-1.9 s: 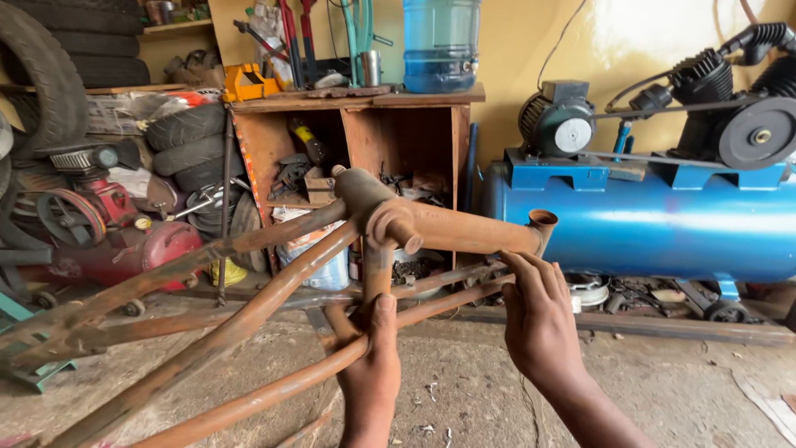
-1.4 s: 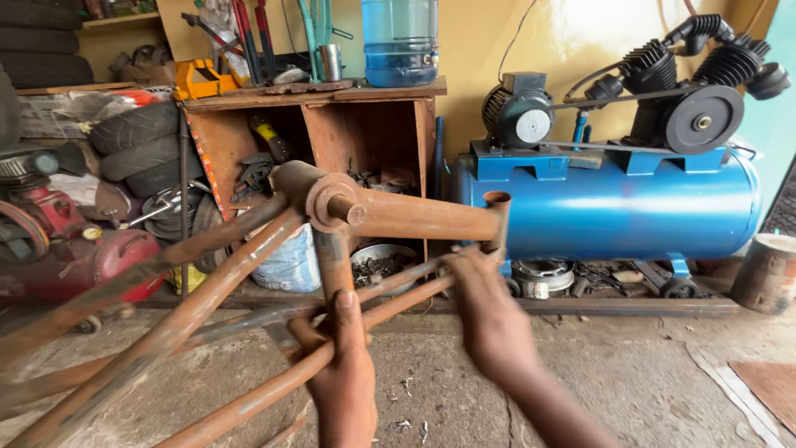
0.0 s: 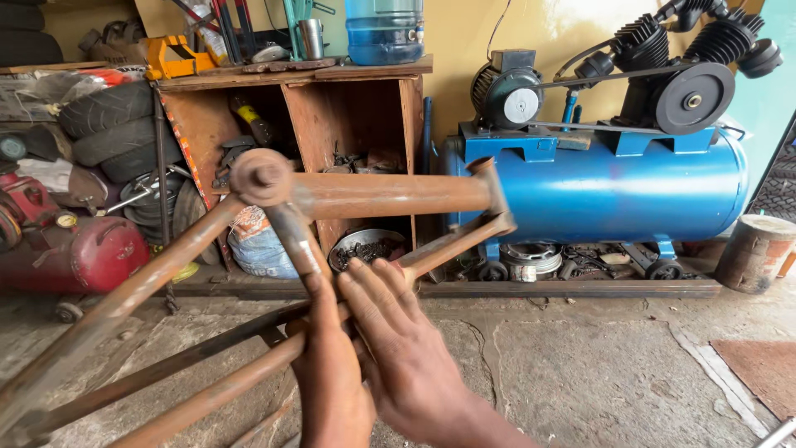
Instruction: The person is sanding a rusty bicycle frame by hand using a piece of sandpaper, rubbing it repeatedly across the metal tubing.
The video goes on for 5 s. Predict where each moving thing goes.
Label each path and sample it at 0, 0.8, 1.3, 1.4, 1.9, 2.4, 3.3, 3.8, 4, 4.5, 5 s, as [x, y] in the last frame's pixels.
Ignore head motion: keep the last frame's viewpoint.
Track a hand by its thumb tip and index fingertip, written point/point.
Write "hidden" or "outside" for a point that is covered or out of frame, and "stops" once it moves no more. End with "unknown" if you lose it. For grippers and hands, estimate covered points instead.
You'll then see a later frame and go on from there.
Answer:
rusty bicycle frame: [294, 236] [293, 236] [342, 239] [343, 241] [319, 240] [306, 240] [317, 241] [357, 230] [333, 243] [333, 240] [313, 243]
piece of brown sandpaper: [353, 331] [365, 332] [372, 333] [373, 333] [386, 312] [444, 282] [398, 306] [399, 293] [406, 287] [388, 311] [490, 290]
left hand: [313, 284]/[335, 293] [310, 280]/[318, 303] [341, 279]/[325, 287] [342, 280]/[323, 284] [325, 281]/[316, 286] [313, 283]/[314, 294] [293, 290]/[327, 287] [344, 286]/[336, 293] [312, 290]/[317, 282] [303, 291]/[313, 281] [299, 288]/[329, 290]
right hand: [385, 323]/[369, 271] [463, 274]/[442, 228] [419, 318]/[414, 270] [393, 332]/[381, 285] [407, 310]/[394, 278] [431, 289]/[425, 254] [397, 304]/[385, 252] [395, 320]/[400, 265] [393, 311]/[390, 265] [404, 314]/[391, 277] [520, 272]/[505, 265]

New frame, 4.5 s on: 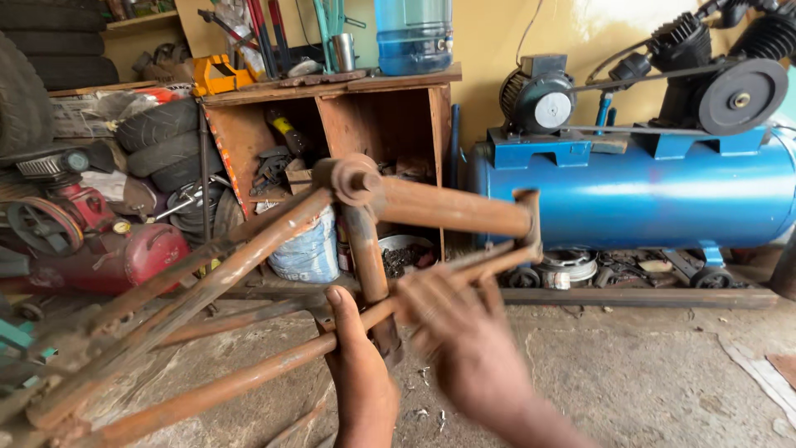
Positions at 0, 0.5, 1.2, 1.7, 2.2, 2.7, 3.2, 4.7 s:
rusty bicycle frame: [363, 246] [344, 249] [324, 272] [348, 269] [345, 257] [350, 266] [348, 259] [337, 248]
piece of brown sandpaper: [417, 317] [518, 300] [470, 307] [448, 314] [492, 276] [491, 259] [452, 298] [444, 300]
left hand: [335, 296]/[343, 286] [331, 292]/[358, 296] [356, 285]/[370, 294] [373, 287]/[385, 299] [379, 280]/[395, 295] [375, 280]/[396, 301] [376, 279]/[394, 296] [371, 286]/[389, 299]
right hand: [433, 321]/[420, 284] [550, 282]/[534, 274] [467, 297]/[457, 261] [462, 309]/[439, 270] [486, 300]/[472, 255] [492, 274]/[477, 233] [478, 326]/[432, 283] [468, 312]/[444, 273]

